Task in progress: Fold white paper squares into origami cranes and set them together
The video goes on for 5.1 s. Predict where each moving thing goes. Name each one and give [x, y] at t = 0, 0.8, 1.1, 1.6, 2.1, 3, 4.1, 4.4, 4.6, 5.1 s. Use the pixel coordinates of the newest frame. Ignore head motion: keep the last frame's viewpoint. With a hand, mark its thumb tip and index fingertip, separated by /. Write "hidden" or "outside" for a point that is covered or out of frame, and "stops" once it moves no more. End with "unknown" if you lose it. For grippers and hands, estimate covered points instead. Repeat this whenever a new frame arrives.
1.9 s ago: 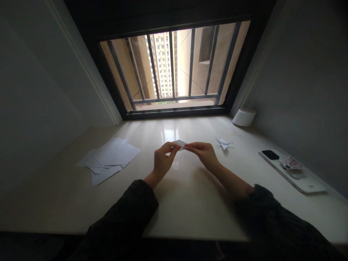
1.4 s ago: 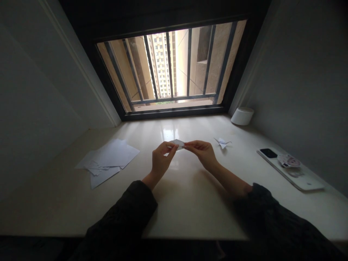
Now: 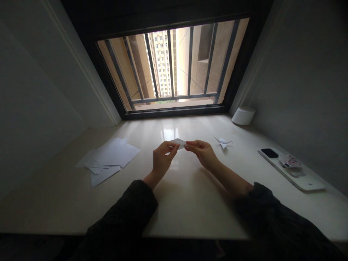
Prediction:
left hand: [178, 147]/[176, 147] [179, 147]/[176, 144] [182, 149]/[177, 142] [180, 146]/[176, 144] [181, 147]/[175, 146] [178, 146]/[173, 147] [178, 144]/[170, 136] [177, 144]/[173, 139] [178, 145]/[173, 142] [181, 147]/[182, 142]

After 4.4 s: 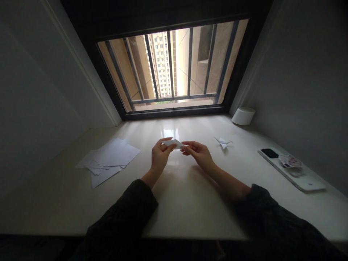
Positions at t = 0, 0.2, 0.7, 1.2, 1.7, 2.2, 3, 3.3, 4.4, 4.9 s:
left hand: [176, 145]/[172, 140] [177, 146]/[172, 143] [181, 149]/[181, 144] [179, 149]/[180, 147] [179, 149]/[179, 144] [180, 149]/[180, 145] [178, 147]/[178, 144] stops

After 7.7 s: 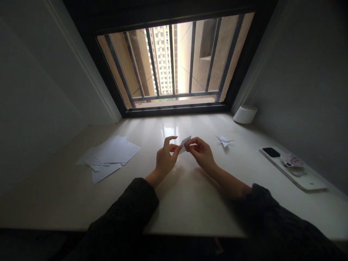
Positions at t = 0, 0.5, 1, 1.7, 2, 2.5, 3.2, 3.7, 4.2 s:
right hand: [186, 146]/[189, 146] [184, 148]/[181, 144] [187, 145]/[185, 140] [185, 149]/[184, 139] [184, 149]/[184, 140] [186, 146]/[186, 145] stops

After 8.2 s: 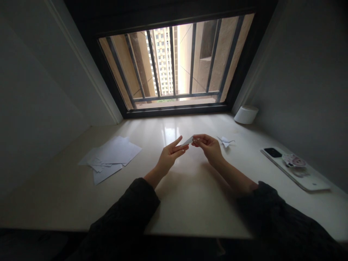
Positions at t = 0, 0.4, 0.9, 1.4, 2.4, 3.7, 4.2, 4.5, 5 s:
white folded origami paper: [188, 141] [189, 142] [192, 143] [192, 142] [193, 143] [183, 141] stops
left hand: [187, 151]/[183, 136] [187, 148]/[187, 148] [189, 150]/[188, 151] [190, 151]/[190, 151] [190, 153]/[190, 156] [180, 142]/[180, 141] [188, 148]/[186, 142] stops
right hand: [194, 139]/[194, 137] [189, 144]/[194, 138] [187, 147]/[186, 148] [189, 143]/[188, 148] [191, 141]/[190, 143] [188, 145]/[186, 142] [188, 145]/[185, 142] stops

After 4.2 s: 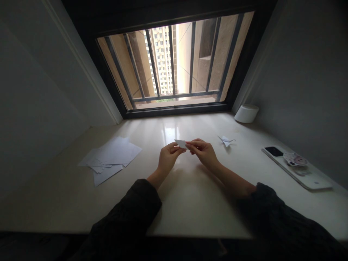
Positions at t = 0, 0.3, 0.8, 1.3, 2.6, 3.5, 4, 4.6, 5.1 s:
left hand: [187, 149]/[186, 143] [187, 149]/[185, 141] [187, 149]/[185, 142] [184, 147]/[185, 141] [182, 147]/[184, 144] [180, 146]/[184, 143] [182, 148]/[185, 146] [186, 149]/[181, 140] [187, 149]/[182, 146]
right hand: [187, 146]/[185, 143] [188, 146]/[186, 143] [189, 147]/[185, 145] [186, 150]/[184, 146] [187, 149]/[183, 147] [186, 149]/[184, 147] [186, 150]/[187, 150] [189, 145]/[188, 147] [188, 146]/[190, 145]

